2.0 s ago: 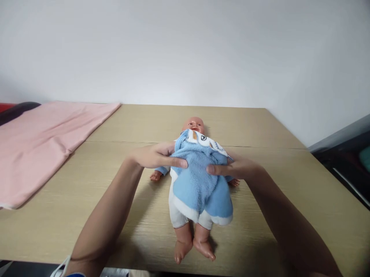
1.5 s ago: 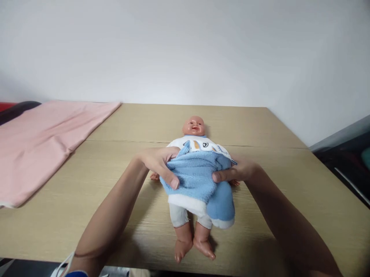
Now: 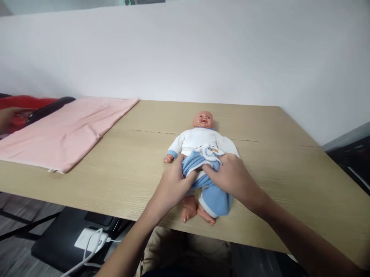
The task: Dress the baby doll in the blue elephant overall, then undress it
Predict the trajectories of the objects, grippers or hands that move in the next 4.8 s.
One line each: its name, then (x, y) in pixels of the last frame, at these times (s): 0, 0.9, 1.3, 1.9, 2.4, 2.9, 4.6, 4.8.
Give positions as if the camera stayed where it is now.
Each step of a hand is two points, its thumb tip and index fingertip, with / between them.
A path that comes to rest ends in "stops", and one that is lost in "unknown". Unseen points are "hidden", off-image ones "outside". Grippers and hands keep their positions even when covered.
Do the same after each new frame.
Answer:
blue elephant overall: (207, 175) (202, 208) (202, 206) (201, 203) (200, 196) (200, 192) (207, 192) (206, 191)
left hand: (194, 170)/(191, 166) (185, 197)/(186, 190) (182, 192)/(182, 184) (187, 198)/(181, 172) (183, 185)/(182, 171) (180, 180)/(178, 173) (216, 173)/(213, 169) (212, 185)/(216, 178)
right hand: (205, 162)/(212, 171) (197, 194)/(201, 196) (197, 188)/(197, 190) (200, 198)/(189, 163) (197, 186)/(196, 187) unknown

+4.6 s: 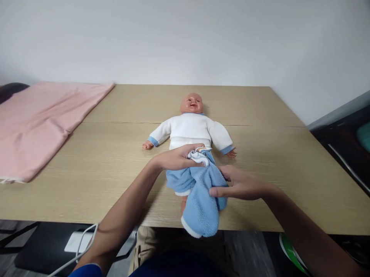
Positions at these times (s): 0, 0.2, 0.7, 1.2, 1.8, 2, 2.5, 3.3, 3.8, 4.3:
blue elephant overall: (199, 187) (197, 187) (197, 188) (197, 185) (200, 179) (198, 175) (207, 177) (210, 183) (215, 186) (218, 193)
left hand: (208, 166)/(204, 161) (204, 181)/(208, 171) (201, 178)/(208, 168) (199, 181)/(202, 178) (200, 175)/(200, 170) (201, 171)/(201, 173) (213, 178)/(211, 176) (214, 196)/(218, 179) (208, 188)/(208, 184) (210, 201)/(215, 179)
right hand: (206, 193)/(206, 187) (210, 191)/(215, 194) (209, 211)/(199, 196) (212, 183)/(213, 197) (215, 195)/(212, 197) (213, 193)/(211, 191) (218, 180)/(220, 174) (217, 191)/(209, 166) (225, 189)/(221, 182) (228, 195)/(227, 188)

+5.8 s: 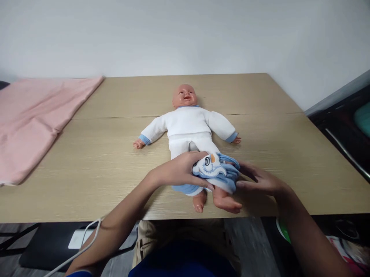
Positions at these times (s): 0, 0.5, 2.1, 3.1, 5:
blue elephant overall: (213, 174) (200, 175) (191, 148) (190, 147) (191, 142)
left hand: (217, 191)/(216, 168) (178, 182)/(173, 174) (179, 128)/(172, 135) (170, 128)/(164, 131) (163, 118)/(164, 123)
right hand: (229, 181)/(219, 164) (222, 158)/(218, 160) (200, 123)/(204, 130) (209, 121)/(209, 126) (213, 114)/(207, 123)

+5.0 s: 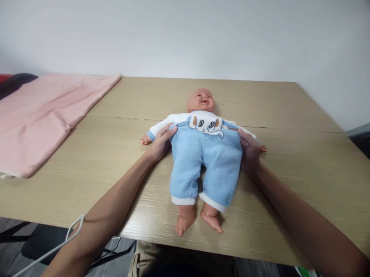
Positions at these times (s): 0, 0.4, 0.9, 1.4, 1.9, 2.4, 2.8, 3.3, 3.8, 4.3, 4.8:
left hand: (177, 126)/(177, 131) (177, 123)/(173, 133) (176, 124)/(173, 128) (176, 126)/(174, 129) (176, 133)/(173, 132) (162, 128)/(163, 127) (162, 122)/(161, 126) (167, 118)/(168, 124) (176, 110)/(173, 118) (178, 110)/(175, 117) (189, 110)/(185, 113)
right hand: (235, 127)/(225, 135) (231, 128)/(230, 137) (236, 124)/(235, 121) unknown

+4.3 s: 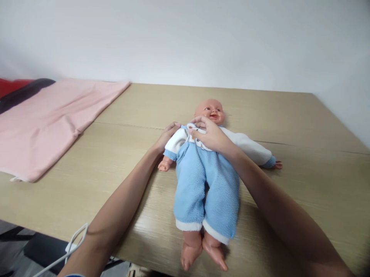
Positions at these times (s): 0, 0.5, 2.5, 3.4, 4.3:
blue elephant overall: (206, 174) (213, 177) (213, 174) (213, 176) (217, 176)
baby doll: (207, 162) (211, 163) (213, 161) stops
left hand: (183, 122)/(179, 128) (195, 121)/(190, 124) (190, 134)/(188, 126) (252, 143)/(250, 140) (268, 151)/(253, 146)
right hand: (188, 130)/(190, 124) (198, 129)/(197, 123) (226, 147)/(228, 142) (269, 155)/(284, 143) (246, 156)/(243, 145)

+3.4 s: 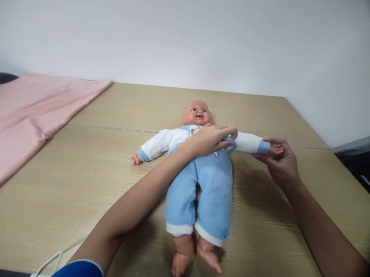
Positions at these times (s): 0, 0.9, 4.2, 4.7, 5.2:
left hand: (234, 143)/(233, 140) (248, 150)/(235, 145) (209, 127)/(207, 126) (178, 150)/(176, 152) (174, 145)/(172, 151)
right hand: (250, 153)/(262, 142) (230, 156)/(226, 145) unknown

